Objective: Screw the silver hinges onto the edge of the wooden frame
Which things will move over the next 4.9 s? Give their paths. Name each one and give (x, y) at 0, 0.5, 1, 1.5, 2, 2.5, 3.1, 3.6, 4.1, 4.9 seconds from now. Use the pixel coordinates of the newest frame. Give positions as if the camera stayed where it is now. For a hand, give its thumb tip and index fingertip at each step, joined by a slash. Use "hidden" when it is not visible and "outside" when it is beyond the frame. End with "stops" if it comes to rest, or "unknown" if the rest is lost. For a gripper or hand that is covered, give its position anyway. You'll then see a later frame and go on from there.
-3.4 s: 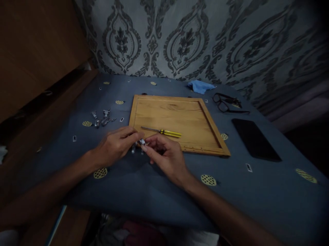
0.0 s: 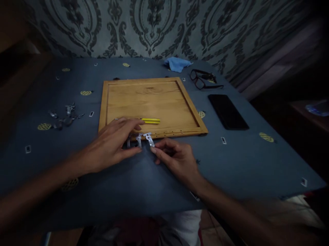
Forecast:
left hand: (141, 147)/(145, 124) (143, 150)/(148, 128) (147, 148)/(149, 128) (146, 146)/(149, 128) (144, 146)/(149, 128) (147, 145)/(149, 128) (148, 145)/(148, 129) (147, 144)/(147, 134) (149, 143)/(149, 131) (150, 142)/(148, 131)
right hand: (147, 148)/(152, 150) (147, 148)/(149, 150) (147, 145)/(149, 151) (150, 146)/(148, 150) (157, 149)/(149, 142) stops

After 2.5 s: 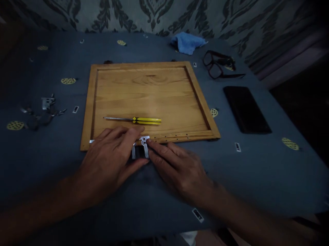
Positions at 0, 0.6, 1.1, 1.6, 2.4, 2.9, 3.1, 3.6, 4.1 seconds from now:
left hand: (142, 153)/(145, 132) (144, 152)/(144, 133) (143, 152)/(143, 139) (145, 151)/(144, 136) (145, 150)/(144, 136) (145, 150)/(145, 135) (147, 150)/(145, 135) (144, 150)/(143, 135) (141, 150)/(142, 134)

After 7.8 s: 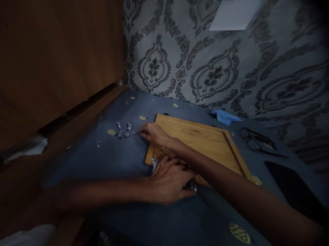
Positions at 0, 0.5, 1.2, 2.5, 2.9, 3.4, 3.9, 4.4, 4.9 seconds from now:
small metal screw: (138, 133) (135, 132) (203, 162) (193, 175) (193, 175) (193, 175) (200, 180) (199, 176) (195, 176)
left hand: (196, 194)/(195, 176) (196, 194)/(194, 175) (189, 188)/(191, 174) stops
right hand: (138, 135)/(138, 132) (133, 137)/(133, 132) (201, 161)/(204, 162) (195, 176)/(193, 177) (196, 176)/(193, 177) (197, 177)/(192, 177) (203, 184)/(199, 183) (201, 178)/(197, 175) (198, 177)/(193, 176)

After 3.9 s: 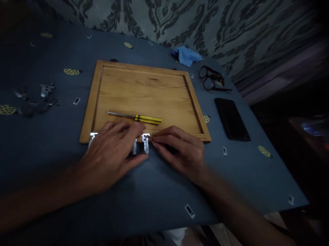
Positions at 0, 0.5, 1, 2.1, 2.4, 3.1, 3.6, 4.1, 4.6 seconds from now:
small metal screw: (151, 139) (150, 135) (146, 136) stops
right hand: (153, 142)/(150, 143) (152, 136)/(149, 134) (149, 137)/(144, 137) (148, 136)/(146, 138) (147, 136)/(146, 138) (147, 135)/(147, 137) (147, 134)/(146, 136) (146, 136)/(146, 138) (145, 137)/(145, 138)

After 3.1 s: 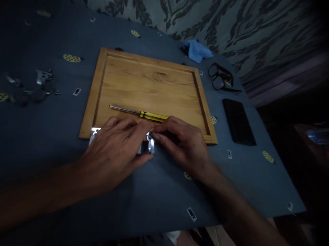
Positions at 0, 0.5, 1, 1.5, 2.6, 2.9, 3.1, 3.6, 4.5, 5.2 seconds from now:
yellow and black screwdriver: (143, 114) (143, 114) (143, 114) (143, 114) (155, 111) (215, 125) (194, 119) (194, 126) (192, 133) (186, 127)
left hand: (144, 148)/(151, 133) (143, 148)/(151, 133) (145, 148)/(151, 133) (144, 148)/(151, 132) (146, 149)/(147, 136) (146, 151)/(147, 137) (146, 150)/(147, 138) (147, 150)/(147, 136) stops
right hand: (153, 134)/(152, 136) (153, 133)/(152, 135) (152, 135)/(151, 136) (150, 136)/(150, 137) (174, 117)/(176, 115) (242, 93)/(243, 95) (187, 106)/(194, 98) (207, 110)/(197, 106) (198, 116)/(200, 120) (175, 117)/(185, 113)

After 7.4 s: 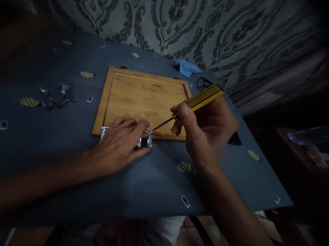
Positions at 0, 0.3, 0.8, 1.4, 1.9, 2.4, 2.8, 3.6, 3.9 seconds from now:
yellow and black screwdriver: (177, 114) (170, 117) (171, 118) (173, 119) (173, 119) (176, 117) (173, 118) (160, 112) (165, 114)
left hand: (145, 146)/(147, 132) (146, 146)/(148, 132) (146, 148)/(150, 125) (148, 147)/(153, 124) (147, 145)/(154, 127) (148, 146)/(150, 130) stops
right hand: (177, 104)/(184, 111) (166, 108)/(177, 115) (166, 111)/(174, 117) (167, 112)/(175, 116) (166, 115)/(173, 118) (177, 111)/(182, 112) (173, 111)/(179, 116) (152, 106)/(167, 106) (164, 106)/(168, 100)

